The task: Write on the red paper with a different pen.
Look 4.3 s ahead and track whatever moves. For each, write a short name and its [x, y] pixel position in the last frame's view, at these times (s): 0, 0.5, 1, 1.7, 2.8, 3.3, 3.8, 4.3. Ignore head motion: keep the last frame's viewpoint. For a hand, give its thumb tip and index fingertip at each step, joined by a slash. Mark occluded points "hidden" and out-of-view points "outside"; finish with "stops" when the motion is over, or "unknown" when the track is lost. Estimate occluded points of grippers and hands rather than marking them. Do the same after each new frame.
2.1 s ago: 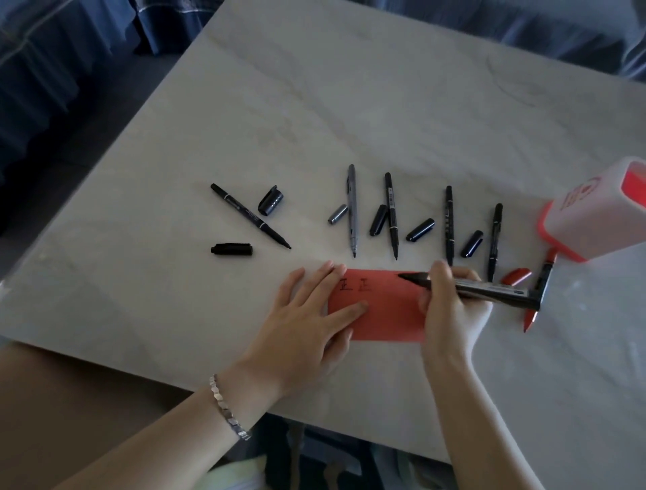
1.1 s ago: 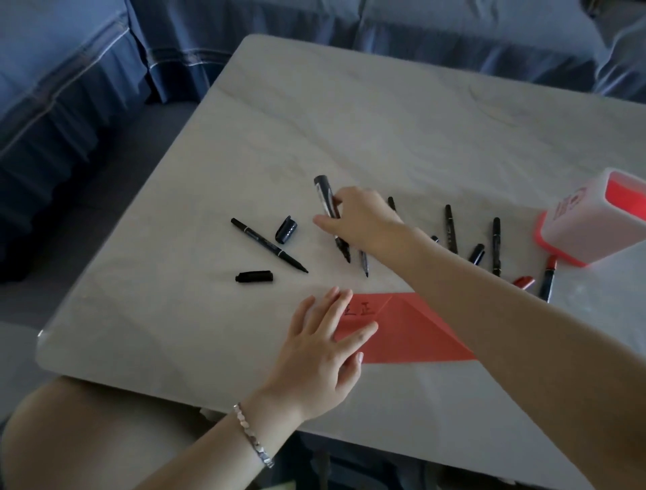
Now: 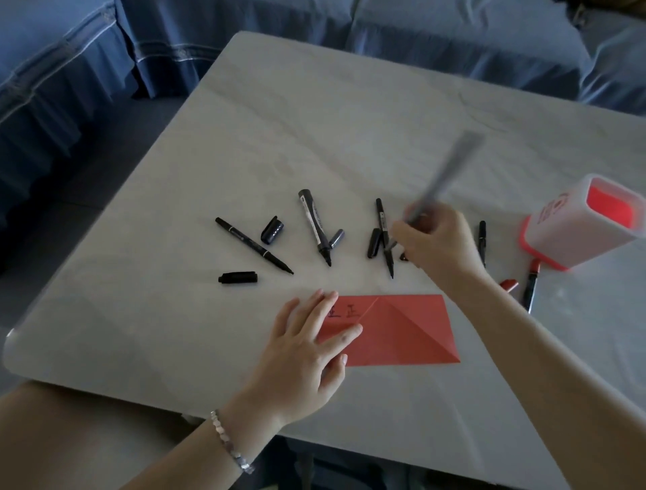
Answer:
slim gray pen: [436, 189] [436, 300] [428, 310] [433, 312] [455, 298] [371, 218] [353, 233] [353, 233]
thin black marker: [386, 237] [386, 237] [386, 237] [386, 237] [386, 237] [386, 237] [386, 237] [466, 211]
right hand: [390, 223]/[401, 228] [388, 278]/[401, 310] [388, 285]/[394, 313] [392, 293]/[400, 319] [418, 271]/[418, 302] [351, 214]/[372, 220] [402, 251]/[409, 260] [430, 241]/[432, 251]

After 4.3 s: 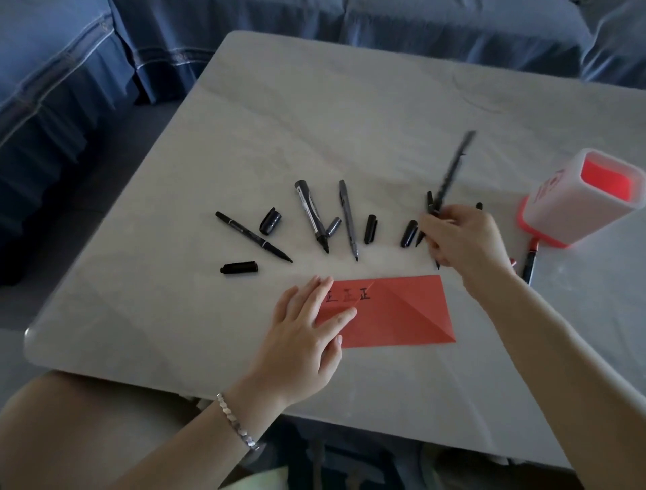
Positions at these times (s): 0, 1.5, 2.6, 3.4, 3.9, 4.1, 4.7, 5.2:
thin black marker: [446, 186] [439, 285] [438, 286] [421, 206] [383, 216] stops
thin black marker: [433, 228] [433, 228] [433, 228] [433, 228] [433, 228] [433, 228] [474, 276] [457, 290]
left hand: [335, 334]/[350, 309] [372, 339]/[377, 314] [373, 338]/[377, 313] [371, 338]/[376, 311] [370, 338]/[376, 311] [368, 339]/[374, 311] [381, 337]/[382, 320] [385, 339]/[391, 316]
right hand: [421, 223]/[424, 232] [401, 265]/[403, 290] [397, 275]/[406, 300] [404, 205]/[423, 223] [438, 218]/[452, 228] [436, 233]/[443, 237] [427, 258]/[430, 265] [421, 269]/[428, 295]

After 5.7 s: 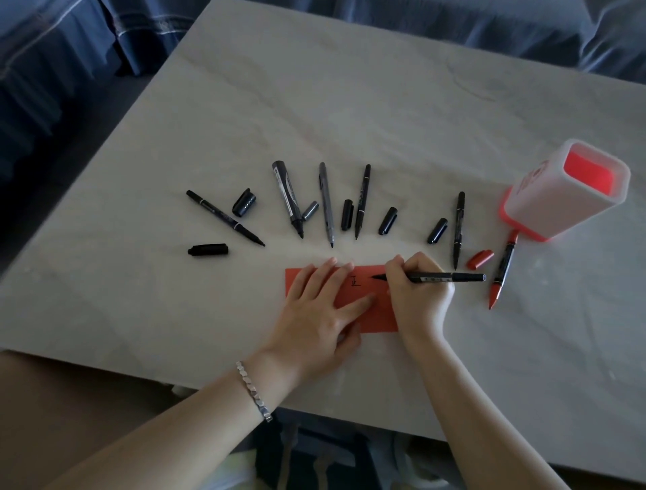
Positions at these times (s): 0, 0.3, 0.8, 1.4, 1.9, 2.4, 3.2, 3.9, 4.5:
thin black marker: [429, 277] [428, 277] [426, 277] [451, 272] [423, 209] [400, 217] stops
thin black marker: [458, 230] [458, 230] [458, 230] [458, 230] [458, 230] [458, 230] [469, 275] [443, 275] [446, 276]
left hand: [355, 323]/[364, 301] [356, 323]/[365, 301] [355, 322]/[364, 301] [354, 322]/[364, 300] [352, 324]/[365, 297] [353, 323]/[365, 297] [361, 323]/[361, 307] [377, 325]/[384, 296] [378, 325]/[383, 296]
right hand: [396, 256]/[403, 283] [395, 263]/[405, 285] [394, 262]/[400, 285] [416, 256]/[418, 279] [408, 202]/[425, 223] [463, 233]/[469, 249] [421, 251]/[422, 260] [407, 254]/[412, 280] [411, 254]/[415, 279]

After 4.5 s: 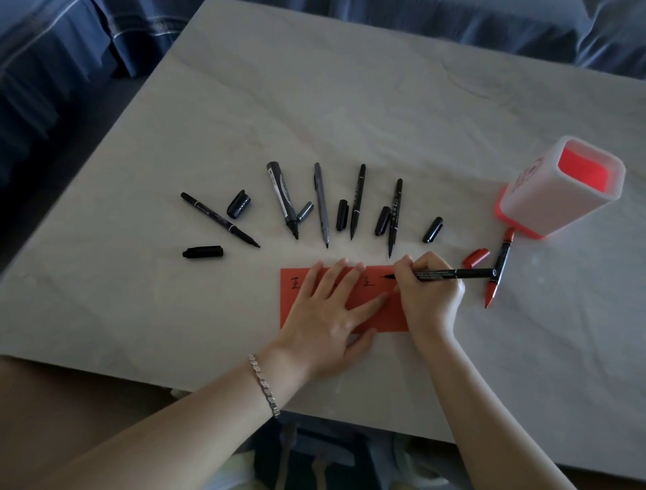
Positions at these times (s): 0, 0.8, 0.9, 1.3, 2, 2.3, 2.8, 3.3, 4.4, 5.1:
thin black marker: [441, 275] [436, 274] [437, 274] [439, 274] [474, 232] [447, 230] stops
red marker: [500, 267] [500, 267] [500, 267] [500, 267] [500, 267] [500, 267] [500, 267] [552, 280] [476, 276] [467, 275]
left hand: [373, 325]/[379, 296] [372, 324]/[380, 297] [372, 324]/[380, 298] [372, 324]/[381, 298] [367, 327]/[379, 299] [365, 323]/[378, 298] [357, 324]/[375, 300] [372, 320]/[377, 303] stops
right hand: [406, 253]/[410, 279] [401, 258]/[407, 281] [400, 260]/[409, 283] [405, 265]/[415, 287] [460, 225]/[469, 247] [478, 232]/[497, 221] [487, 279]/[494, 306] [457, 245]/[459, 260] [414, 255]/[421, 279] [414, 259]/[420, 279]

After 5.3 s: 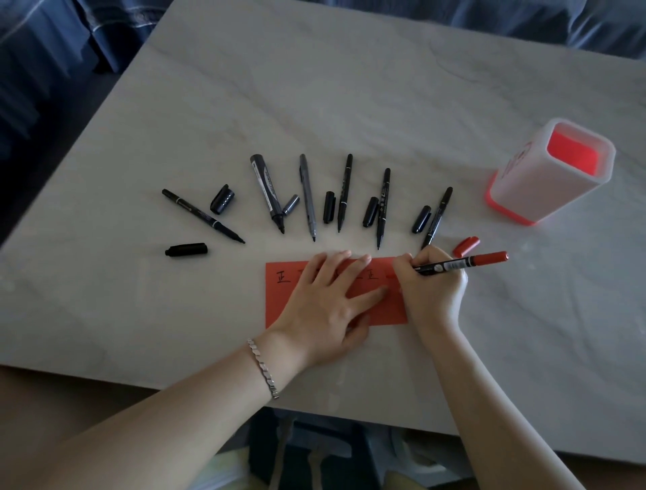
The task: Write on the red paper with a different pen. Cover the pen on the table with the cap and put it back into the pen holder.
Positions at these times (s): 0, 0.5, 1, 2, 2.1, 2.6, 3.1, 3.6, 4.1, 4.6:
red marker: [450, 265] [452, 264] [450, 264] [610, 320] [620, 321] [633, 319] [494, 301] [473, 319] [458, 329] [486, 337]
red pen cap: [465, 247] [465, 247] [465, 247] [465, 247] [465, 247] [466, 272] [351, 291] [359, 304] [376, 333] hidden
left hand: [364, 315]/[377, 290] [363, 313]/[378, 293] [363, 314]/[378, 294] [403, 279]/[413, 264] [434, 267]/[435, 253] [450, 291]/[452, 282] [355, 298]/[369, 290] [368, 314]/[378, 305] [406, 350]/[424, 350] [420, 336]/[419, 379]
right hand: [403, 256]/[410, 273] [404, 250]/[411, 271] [404, 257]/[414, 275] [531, 273]/[538, 302] [534, 274]/[540, 300] [546, 272]/[542, 294] [470, 275]/[451, 295] [459, 285]/[434, 313] [426, 295]/[407, 328] [441, 311]/[426, 348]

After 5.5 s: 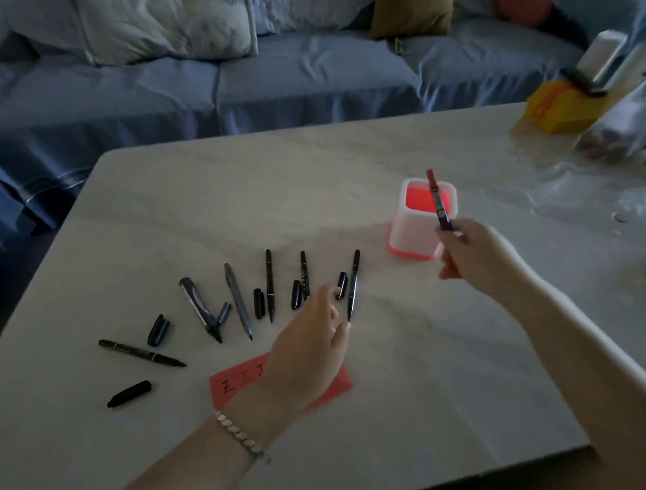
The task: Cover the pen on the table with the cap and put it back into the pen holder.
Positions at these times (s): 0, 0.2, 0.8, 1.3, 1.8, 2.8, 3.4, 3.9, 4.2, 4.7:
thin black marker: [353, 285] [353, 285] [355, 282] [389, 292] [379, 306] [350, 327] [373, 335] [394, 294] [468, 191] [437, 194]
red marker: [442, 214] [478, 185] [443, 199] stops
black pen cap: [341, 285] [341, 285] [352, 292] [363, 301] [251, 335] [291, 353] [334, 364] [363, 314] hidden hidden
left hand: [349, 314]/[345, 282] [340, 293]/[342, 272] [359, 281]/[348, 285] [392, 296]/[381, 309] [270, 325]/[268, 319] [317, 349]/[319, 348] [339, 359]/[325, 378] [366, 296]/[361, 314] [307, 276]/[289, 272] [317, 292]/[303, 290]
right hand: [444, 228]/[434, 232] [483, 183]/[478, 185] [448, 280]/[445, 268] [373, 280]/[369, 297] [387, 285]/[367, 303] [360, 303]/[339, 327] [374, 303]/[353, 346] [368, 292]/[352, 305] [479, 207]/[473, 225] [433, 193]/[445, 170]

